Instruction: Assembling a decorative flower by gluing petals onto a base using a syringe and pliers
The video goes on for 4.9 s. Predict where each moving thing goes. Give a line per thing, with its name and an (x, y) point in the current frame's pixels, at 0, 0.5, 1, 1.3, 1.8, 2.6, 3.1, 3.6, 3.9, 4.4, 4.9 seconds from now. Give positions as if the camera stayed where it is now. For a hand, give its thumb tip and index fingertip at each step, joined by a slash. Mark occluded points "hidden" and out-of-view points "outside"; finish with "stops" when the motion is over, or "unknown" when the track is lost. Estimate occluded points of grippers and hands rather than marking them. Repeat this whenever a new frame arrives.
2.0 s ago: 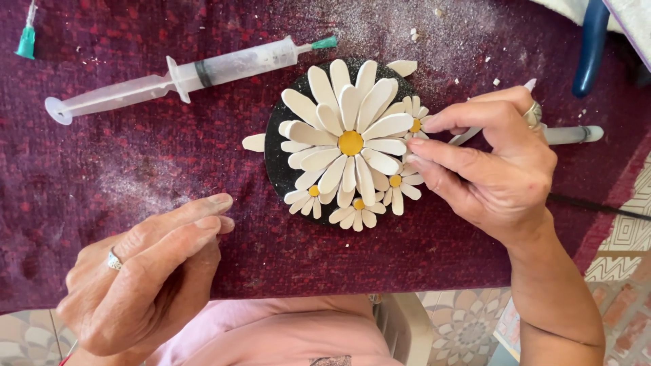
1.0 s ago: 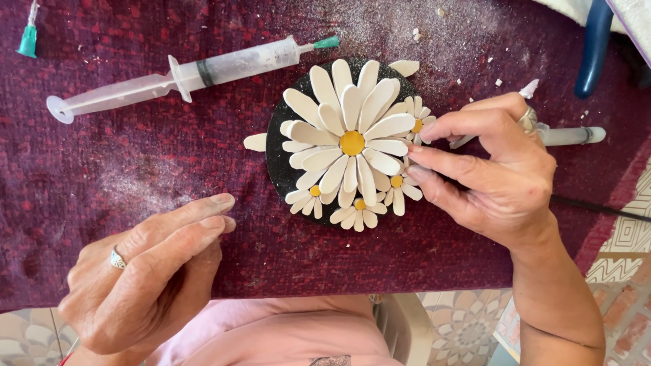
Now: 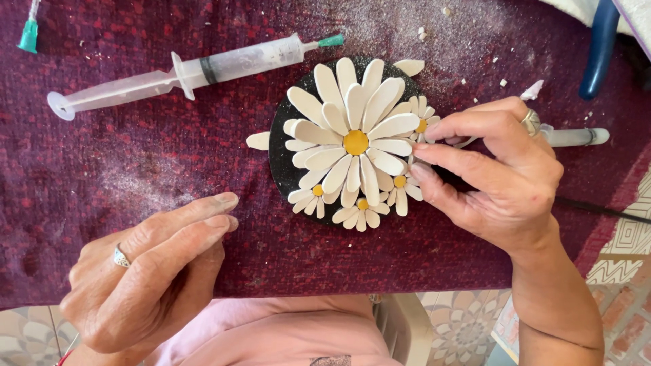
left hand: (211, 219)/(218, 225) (212, 217)/(220, 225) (212, 221)/(220, 227) (213, 216)/(220, 223) (214, 219)/(222, 223) (215, 215)/(222, 222) (220, 222)/(224, 223) (219, 222)/(221, 222) (215, 217)/(220, 220) (216, 218)/(221, 222) (207, 216)/(202, 221)
right hand: (411, 158)/(418, 152) (410, 156)/(416, 154) (410, 157)/(417, 151) (435, 144)/(423, 142) (416, 145)/(420, 148) (412, 146)/(417, 150) (457, 155)/(417, 157) (430, 167)/(416, 155) (423, 151)/(418, 145) (417, 155)/(415, 152) (417, 161)/(422, 159)

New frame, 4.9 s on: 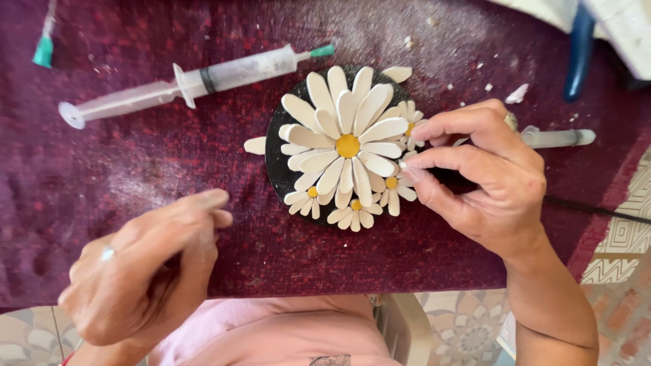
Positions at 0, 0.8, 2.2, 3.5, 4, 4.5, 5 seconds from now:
small white petal piece: (403, 165) hidden hidden outside outside outside outside
blue-handled wheeled tile nippers: (581, 49) (581, 49) outside (576, 36) (572, 36) (570, 35) (574, 29)
white nail file: (626, 30) outside hidden hidden hidden hidden hidden
left hand: (206, 215)/(201, 220) outside outside outside outside outside outside
right hand: (405, 162)/(410, 160) (585, 43)/outside outside (556, 175)/(519, 113) (566, 172)/(513, 115) (561, 181)/(509, 126) (560, 177)/(506, 126)

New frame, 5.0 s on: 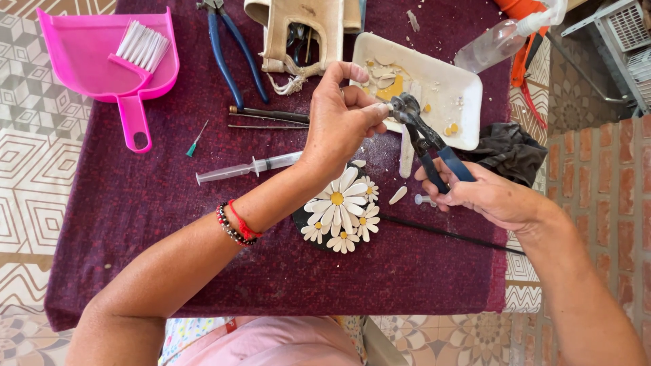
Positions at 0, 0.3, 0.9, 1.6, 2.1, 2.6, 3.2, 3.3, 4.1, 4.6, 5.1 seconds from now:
small white petal piece: (390, 107) (389, 108) (385, 110) (392, 106) (397, 115) (394, 121) stops
blue-handled wheeled tile nippers: (426, 138) (426, 139) (422, 140) (441, 133) (435, 142) (434, 145) (432, 146) stops
left hand: (385, 110)/(364, 83) (386, 110)/(365, 85) (383, 112)/(368, 84) (391, 110)/(394, 104) (395, 121)/(394, 111) (393, 129)/(384, 122) (388, 128)/(382, 120) stops
right hand: (441, 199)/(415, 181) (442, 201)/(420, 183) (434, 196)/(423, 188) (450, 197)/(432, 178) (460, 199)/(432, 175) (462, 202)/(434, 182) (457, 205)/(433, 184) (451, 206)/(436, 190) (462, 201)/(427, 178) (459, 203)/(427, 178) (454, 208)/(429, 177)

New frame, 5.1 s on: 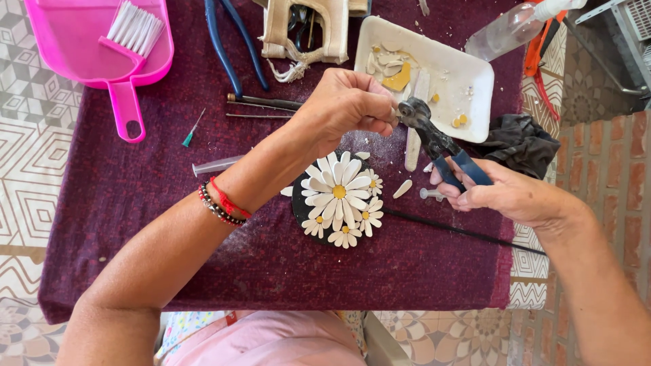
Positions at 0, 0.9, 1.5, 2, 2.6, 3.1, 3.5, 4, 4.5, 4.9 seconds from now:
small white petal piece: (397, 112) (409, 100) (410, 105) (401, 142) (391, 184) (392, 192) (372, 194) stops
blue-handled wheeled tile nippers: (437, 140) (456, 122) (480, 115) (472, 119) (455, 142) stops
left hand: (393, 117)/(390, 111) (407, 108)/(408, 83) (408, 107)/(413, 101) (409, 140)/(408, 128) (388, 188)/(379, 180) (338, 149)/(329, 129) (324, 141)/(326, 136) (325, 151)/(329, 136) (321, 146)/(332, 138) (321, 146)/(331, 138)
right hand: (462, 204)/(436, 171) (465, 190)/(433, 166) (457, 144)/(492, 120) (461, 139)/(481, 112) (392, 190)/(389, 184) (393, 189)/(392, 192) (375, 194)/(373, 193) (375, 196)/(371, 196) (374, 196)/(370, 195) (377, 194)/(377, 191)

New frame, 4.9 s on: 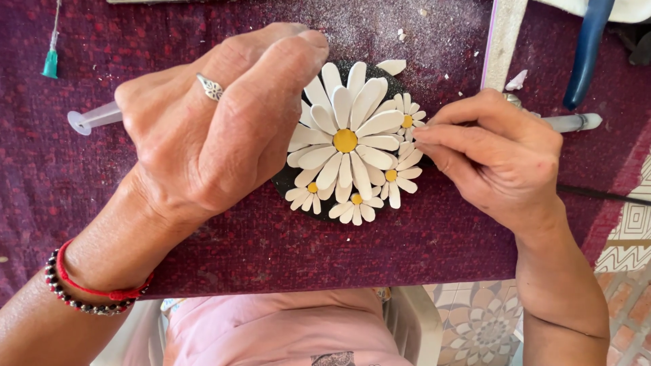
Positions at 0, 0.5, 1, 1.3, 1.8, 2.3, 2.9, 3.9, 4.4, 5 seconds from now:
left hand: (278, 67)/(306, 41) (279, 68)/(313, 41) (276, 70)/(315, 43) (277, 70)/(316, 43) (281, 68)/(317, 42) (278, 68)/(315, 42) (285, 66)/(314, 41) (278, 67)/(312, 41) (262, 57)/(309, 34) (251, 57)/(314, 34)
right hand: (416, 140)/(417, 134) (407, 146)/(408, 140) (407, 148)/(407, 143) (402, 143)/(409, 141) (402, 139)/(405, 137) (458, 140)/(471, 146) (453, 149)/(425, 168) (447, 179)/(440, 204) (449, 184)/(426, 195) (392, 208)/(433, 214)

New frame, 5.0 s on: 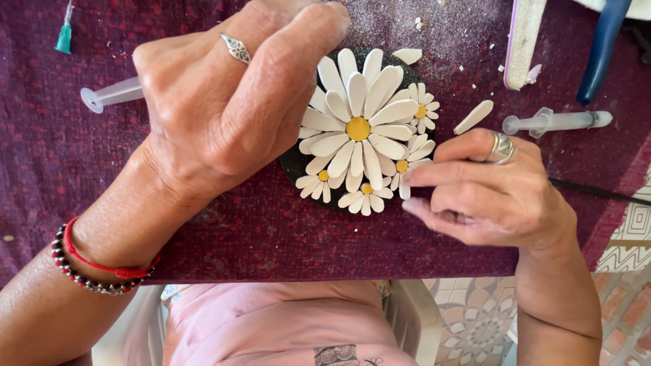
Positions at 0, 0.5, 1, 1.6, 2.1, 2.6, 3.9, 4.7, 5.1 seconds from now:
left hand: (276, 30)/(338, 11) (280, 27)/(337, 10) (271, 16)/(318, 1) (271, 12)/outside outside/(228, 2) outside (312, 125)/(321, 98) (302, 123)/(325, 101) (309, 125)/(332, 83)
right hand: (401, 198)/(442, 205) (413, 233)/(442, 219) (441, 199)/(469, 210) (425, 179)/(451, 199) (581, 113)/(612, 112) (618, 45)/(608, 50) (375, 132)/(360, 125) (370, 130)/(344, 124) (393, 108)/(374, 107)

